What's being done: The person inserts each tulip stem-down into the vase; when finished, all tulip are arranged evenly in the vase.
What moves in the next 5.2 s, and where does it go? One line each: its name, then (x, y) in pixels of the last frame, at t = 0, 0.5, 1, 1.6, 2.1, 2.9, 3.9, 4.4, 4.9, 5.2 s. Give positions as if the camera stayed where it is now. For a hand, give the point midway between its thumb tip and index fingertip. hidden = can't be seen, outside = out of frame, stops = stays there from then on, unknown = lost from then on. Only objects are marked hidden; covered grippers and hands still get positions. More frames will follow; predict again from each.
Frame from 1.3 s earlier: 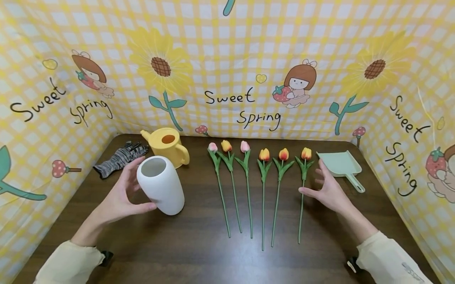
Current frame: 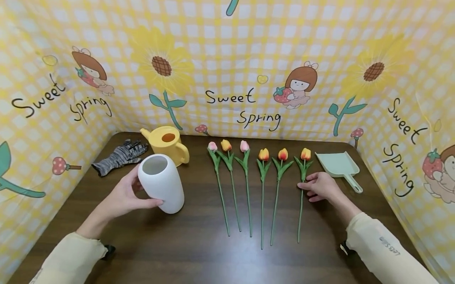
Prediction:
yellow-orange tulip: (302, 189) (305, 188) (306, 189) (312, 191) (310, 187) (284, 168) (254, 143) (232, 125) (208, 125) (197, 123)
right hand: (293, 181) (295, 182) (296, 183) (300, 185) (299, 182) (278, 167) (248, 142) (222, 127) (202, 124) (192, 124)

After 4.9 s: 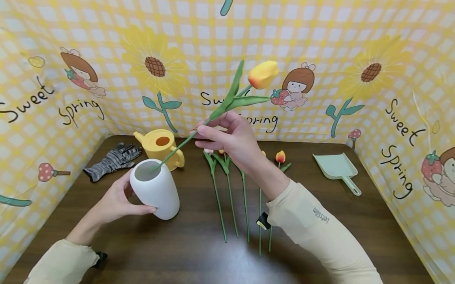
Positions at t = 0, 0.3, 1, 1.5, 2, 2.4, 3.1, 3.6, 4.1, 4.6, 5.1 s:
yellow-orange tulip: (202, 128) (191, 126) (169, 130) (151, 137) (135, 148) (131, 153) (135, 169) stops
right hand: (196, 127) (185, 127) (162, 132) (143, 138) (133, 151) (131, 158) (129, 160) (137, 151) (189, 140) (239, 153) (270, 176)

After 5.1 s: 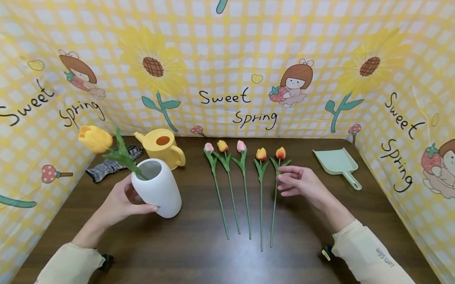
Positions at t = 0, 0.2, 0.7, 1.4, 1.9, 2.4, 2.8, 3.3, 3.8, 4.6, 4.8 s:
yellow-orange tulip: (276, 189) (276, 189) (276, 189) (276, 189) (276, 189) (276, 188) (277, 189) (280, 189) (282, 181) (286, 177) (285, 175)
right hand: (270, 173) (272, 177) (274, 182) (267, 187) (266, 188) (265, 188) (266, 189) (268, 185) (272, 177) (275, 173) (275, 171)

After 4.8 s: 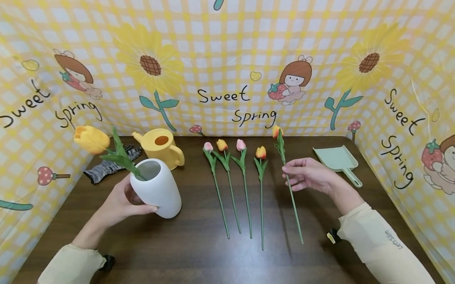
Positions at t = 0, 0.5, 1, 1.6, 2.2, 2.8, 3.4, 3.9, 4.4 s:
yellow-orange tulip: (287, 174) (282, 164) (269, 156) (248, 138) (228, 122) (202, 122) (183, 131) (172, 136) (160, 141)
right hand: (275, 170) (271, 160) (262, 152) (239, 138) (215, 125) (191, 125) (175, 132) (166, 137) (151, 143)

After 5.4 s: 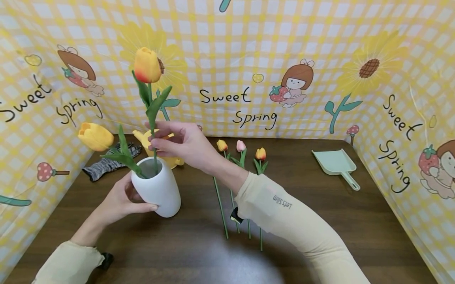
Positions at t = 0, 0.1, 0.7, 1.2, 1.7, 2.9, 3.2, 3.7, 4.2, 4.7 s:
yellow-orange tulip: (154, 140) (151, 140) (137, 149) (133, 153) (139, 158) (141, 163) stops
right hand: (143, 136) (142, 136) (132, 150) (129, 153) (133, 152) (246, 167) (255, 172) (255, 180) (250, 187) (251, 188)

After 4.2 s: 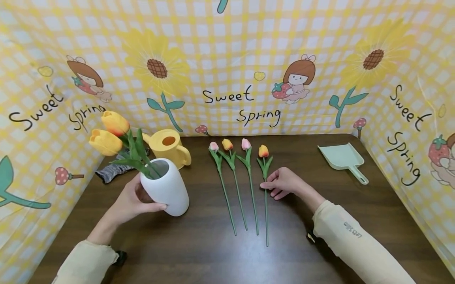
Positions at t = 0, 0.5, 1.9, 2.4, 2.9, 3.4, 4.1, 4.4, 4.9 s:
yellow-orange tulip: (266, 186) (266, 187) (270, 186) (275, 190) (275, 190) (276, 184) (277, 172) (279, 170) (281, 164)
right hand: (256, 185) (256, 186) (260, 184) (264, 184) (265, 187) (266, 183) (273, 171) (276, 169) (276, 163)

